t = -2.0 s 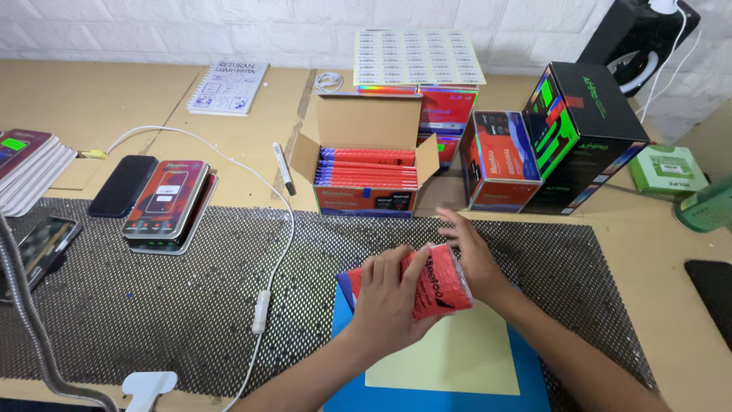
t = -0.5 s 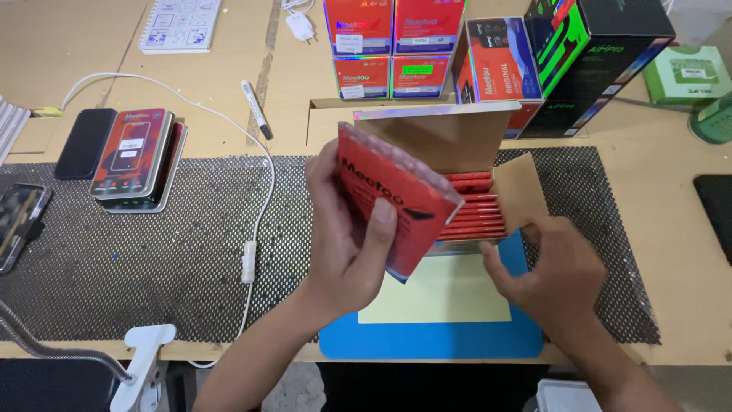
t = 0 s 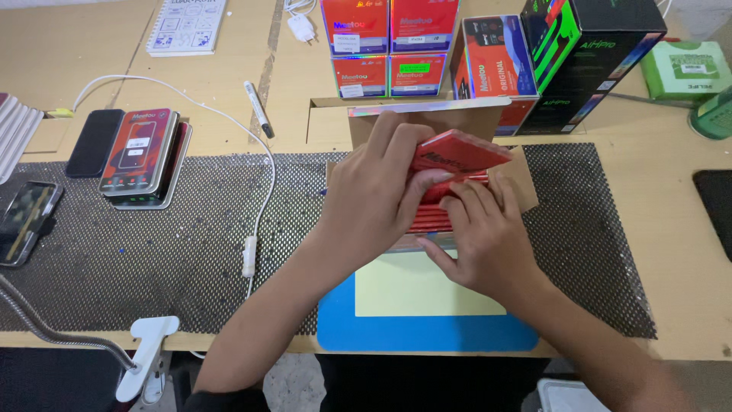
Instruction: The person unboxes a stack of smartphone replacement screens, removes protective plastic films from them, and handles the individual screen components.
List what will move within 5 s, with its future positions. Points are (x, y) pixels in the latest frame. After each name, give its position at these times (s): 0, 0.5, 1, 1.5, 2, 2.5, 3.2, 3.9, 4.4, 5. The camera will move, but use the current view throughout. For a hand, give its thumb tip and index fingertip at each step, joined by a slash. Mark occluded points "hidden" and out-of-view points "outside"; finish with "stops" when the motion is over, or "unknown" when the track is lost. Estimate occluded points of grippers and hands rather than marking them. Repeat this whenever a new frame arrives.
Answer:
red Meetoo bubble pouch: (440, 164) (456, 188) (444, 196) hidden hidden hidden hidden hidden hidden hidden
left hand: (440, 163)/(429, 141) (460, 194)/(463, 167) (444, 230)/(438, 203) (410, 214)/(410, 182) (341, 172)/(364, 156) (373, 180)/(372, 161) (401, 237)/(379, 201) (405, 239)/(400, 208) (402, 231)/(399, 213) (372, 283)/(378, 158)
right hand: (419, 237)/(443, 203) (515, 215)/(517, 211) (482, 206)/(481, 195) (522, 193)/(508, 172) (493, 177)/(480, 147) (480, 191)/(484, 157) (465, 226)/(473, 214) (466, 222)/(472, 222) (471, 226)/(474, 228) (479, 216)/(483, 148)

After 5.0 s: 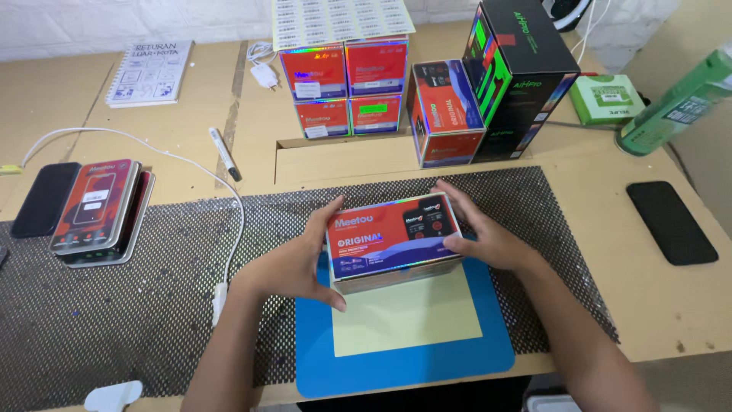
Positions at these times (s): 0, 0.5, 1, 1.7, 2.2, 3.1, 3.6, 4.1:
red and blue Meetoo box: (393, 240) (398, 233) (412, 131) (476, 58) (476, 53) (450, 76) stops
left hand: (344, 323)/(341, 197) (357, 288)/(357, 204) (431, 203)/(362, 139) (499, 104)/(457, 66) (497, 94)/(441, 60) (401, 260)/(398, 254) (386, 190)/(377, 172) (312, 64)/(305, 47)
right hand: (441, 246)/(439, 181) (467, 203)/(442, 178) (497, 191)/(478, 172) (523, 190)/(507, 170) (510, 191)/(491, 177) (404, 265)/(400, 264) (400, 271)/(396, 273) (400, 275)/(395, 275)

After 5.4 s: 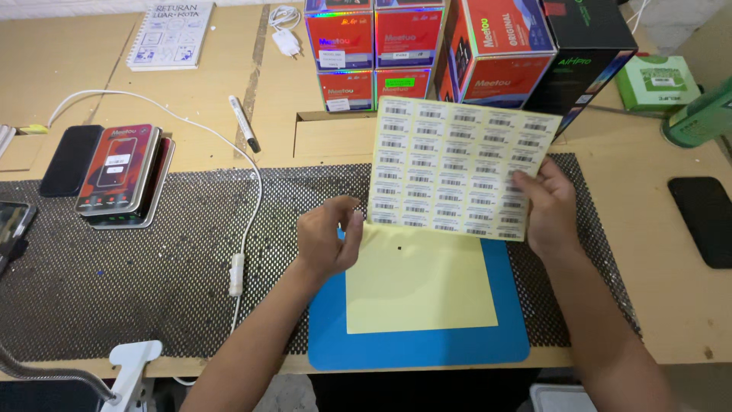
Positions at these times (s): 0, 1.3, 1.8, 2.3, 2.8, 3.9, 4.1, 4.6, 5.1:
barcode sticker sheet: (460, 168) (380, 177) (407, 205) (376, 189) (373, 171) stops
yellow backing sheet with black dot: (419, 275) (295, 124) (357, 162) (331, 140) (338, 141) (416, 249) (386, 264) (398, 263) (389, 276)
blue silicone mat: (417, 300) (417, 300) (417, 300) (417, 300) (417, 300) (433, 357) (438, 378) (438, 398) (436, 391)
left hand: (357, 215)/(359, 204) (235, 156)/(217, 156) (297, 172)/(283, 166) (268, 161)/(253, 160) (270, 161)/(253, 158) (366, 217)/(357, 210) (371, 223)/(365, 218) (376, 237)/(369, 220) (363, 253)/(383, 258)
right hand: (516, 171)/(517, 153) (426, 172)/(429, 161) (425, 190)/(432, 152) (380, 205)/(388, 182) (414, 242)/(415, 225) (463, 390)/(457, 375) outside/(465, 406) outside outside

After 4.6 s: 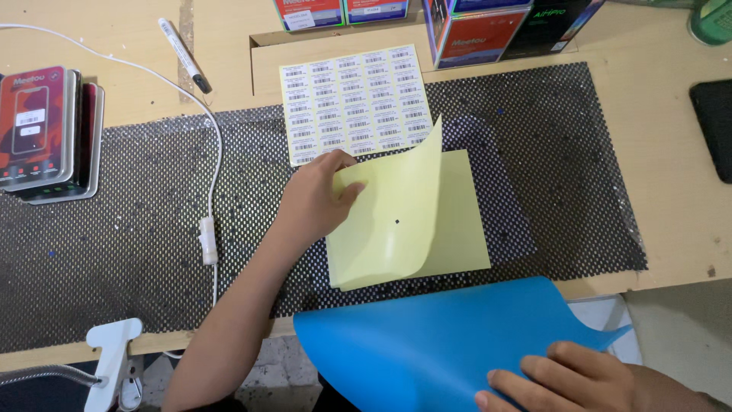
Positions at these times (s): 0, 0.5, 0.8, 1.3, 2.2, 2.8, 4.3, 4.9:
yellow backing sheet with black dot: (389, 212) (379, 227) (406, 223) (407, 218) (404, 163) hidden hidden hidden
blue silicone mat: (440, 347) (438, 340) (438, 340) (438, 344) (416, 248) (423, 235) stops
left hand: (362, 185)/(351, 166) (348, 203)/(372, 208) (408, 227)/(409, 195) (409, 221)/(409, 188) (385, 191)/(392, 167) (344, 159)/(363, 141) (349, 163)/(349, 161) (335, 157)/(331, 137)
right hand: outside/(480, 397) outside/(471, 387) outside/(468, 384) (487, 404)/(476, 366) (422, 178)/(420, 171) (419, 161)/(420, 156) (418, 157)/(418, 150) (434, 157)/(435, 148)

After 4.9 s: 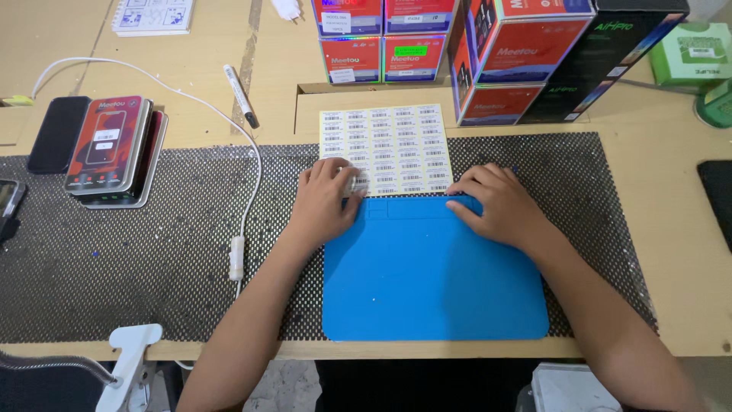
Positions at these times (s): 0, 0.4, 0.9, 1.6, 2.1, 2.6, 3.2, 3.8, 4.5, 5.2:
barcode sticker sheet: (385, 150) (385, 150) (385, 150) (385, 149) (401, 132) (441, 156) (488, 183) (545, 174) (555, 177) (555, 177)
left hand: (360, 193)/(359, 175) (358, 194)/(359, 157) (367, 194)/(355, 160) (348, 176)/(330, 145) (337, 160)/(318, 134) (367, 184)/(352, 154) (414, 206)/(413, 187) (467, 197)/(467, 178) (450, 214)/(447, 208) (419, 120)/(410, 82)
right hand: (450, 202)/(452, 194) (447, 199)/(447, 184) (446, 199)/(448, 185) (453, 189)/(448, 179) (471, 172)/(478, 146) (500, 155)/(495, 154) (537, 178)/(549, 154) (591, 169)/(594, 155) (536, 180)/(535, 171) (441, 244)/(441, 238)

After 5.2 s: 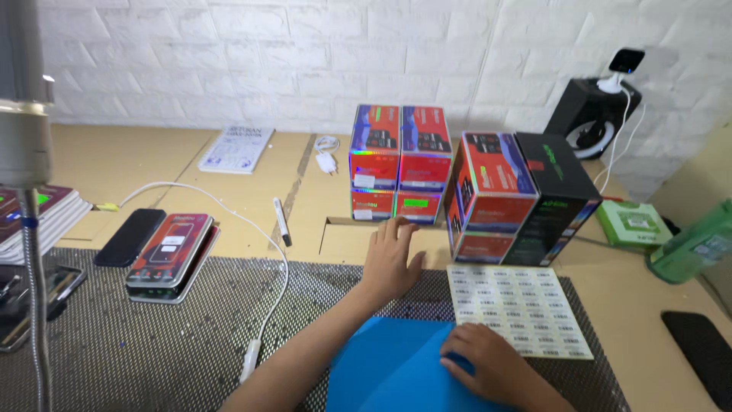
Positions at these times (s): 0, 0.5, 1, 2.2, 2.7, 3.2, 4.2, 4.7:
red and blue Meetoo box: (424, 147) (427, 145) (434, 156) (425, 296) (425, 298) (427, 299) (436, 297) (435, 299)
left hand: (422, 255)/(416, 229) (419, 199)/(428, 144) (429, 209)/(436, 161) (472, 373)/(467, 321) (408, 310)/(369, 260) (417, 338)/(371, 305) (447, 339)/(437, 307) (444, 336)/(431, 309)
right hand: (440, 363)/(440, 358) (447, 362)/(446, 358) (449, 365)/(444, 358) (479, 302)/(457, 306) (493, 293)/(465, 295) (474, 303)/(462, 273) (472, 309)/(475, 269) (472, 309)/(475, 270)

